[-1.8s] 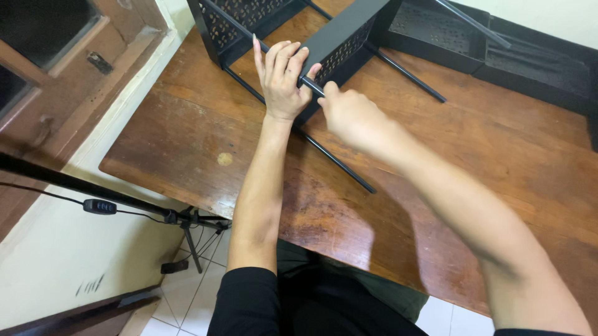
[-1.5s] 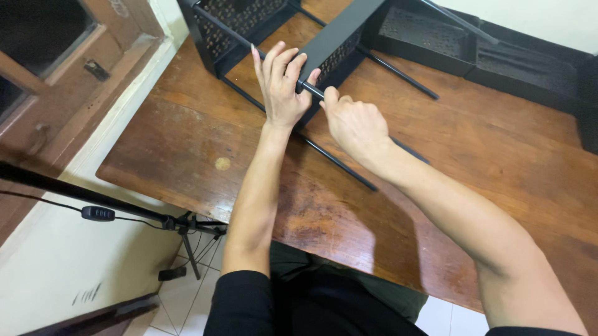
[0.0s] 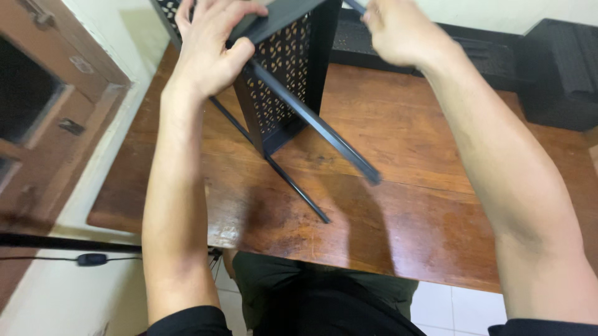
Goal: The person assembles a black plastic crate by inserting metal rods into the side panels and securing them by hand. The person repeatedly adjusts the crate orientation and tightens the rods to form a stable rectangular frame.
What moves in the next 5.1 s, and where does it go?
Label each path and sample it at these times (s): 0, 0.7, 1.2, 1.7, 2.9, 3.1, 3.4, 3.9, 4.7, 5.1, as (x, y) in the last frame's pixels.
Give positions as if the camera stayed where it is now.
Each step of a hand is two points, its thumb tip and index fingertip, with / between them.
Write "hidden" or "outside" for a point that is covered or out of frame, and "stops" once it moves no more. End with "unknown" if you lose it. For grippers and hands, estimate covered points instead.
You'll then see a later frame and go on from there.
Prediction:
black plastic tiered rack: (262, 65) (235, 39) (231, 36) (230, 21) (243, 75) (235, 71) (249, 60) (257, 6) outside outside
black metal rod: (359, 8) (342, 125) (348, 112) (352, 101) (421, 11) (494, 8) (512, 14) (503, 35) (460, 53) outside
black metal rod: (316, 123) (225, 198) (236, 189) (229, 174) (431, 93) (424, 89) (436, 76) (426, 58) (438, 32) (437, 16)
left hand: (249, 46)/(260, 15) (303, 54)/(307, 32) (303, 45)/(311, 31) (305, 38)/(313, 20) (334, 22)/(325, 24) (330, 21)/(320, 21) (337, 7)/(329, 2) outside (358, 52)/(358, 20) (359, 40)/(349, 7)
right hand: (369, 15)/(369, 19) (323, 71)/(318, 84) (325, 70)/(322, 85) (327, 62)/(322, 73) (385, 37)/(392, 37) (437, 31)/(450, 31) (468, 38)/(472, 31) (465, 48)/(462, 39) (438, 64)/(442, 45) outside

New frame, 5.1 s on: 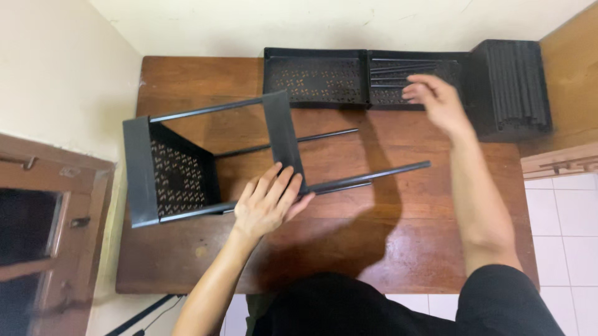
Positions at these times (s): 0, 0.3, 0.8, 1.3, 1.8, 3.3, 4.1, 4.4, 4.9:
black plastic tiered rack: (222, 161) (216, 166) (203, 160) (206, 144) (214, 142) (216, 132) (232, 130) (234, 125) (228, 128)
black metal rod: (369, 176) (363, 177) (322, 204) (311, 207) (307, 216) (292, 208) (281, 225) (286, 222) (305, 209)
left hand: (310, 190)/(297, 174) (310, 187)/(290, 176) (266, 182)/(248, 164) (257, 177)/(244, 159) (257, 181)/(244, 157) (204, 144)/(175, 134) (211, 142)/(197, 125) (213, 140)/(200, 124) (221, 148)/(201, 135)
right hand: (417, 87)/(411, 78) (362, 189)/(350, 167) (276, 196)/(280, 187) (268, 197)/(278, 196) (276, 205)/(279, 201) (254, 189)/(253, 194) (251, 196)/(253, 209) (253, 193)/(257, 206) (271, 192)/(277, 195)

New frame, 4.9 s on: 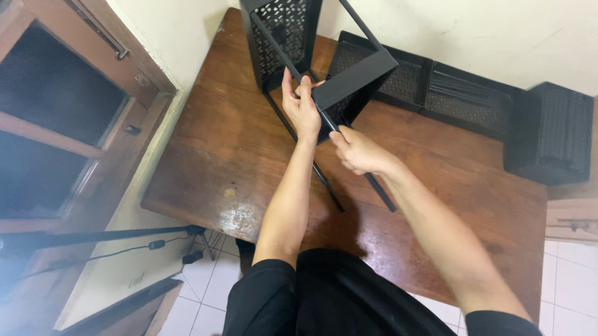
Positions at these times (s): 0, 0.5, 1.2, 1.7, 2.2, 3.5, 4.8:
black plastic tiered rack: (318, 63) (319, 109) (323, 104) (326, 98) (324, 99) (261, 105) (262, 99)
black metal rod: (357, 160) (455, 123) (463, 127) (454, 134) (461, 135) (371, 154) (346, 171)
left hand: (306, 78)/(289, 65) (363, 150)/(370, 118) (405, 148)/(411, 132) (404, 147)/(411, 133) (404, 147)/(413, 133) (339, 117)/(346, 105) (341, 124)/(334, 106)
right hand: (332, 134)/(334, 141) (431, 132)/(428, 122) (473, 115)/(456, 137) (463, 121)/(451, 142) (466, 127)/(447, 138) (356, 135)/(355, 136) (339, 154)/(337, 163)

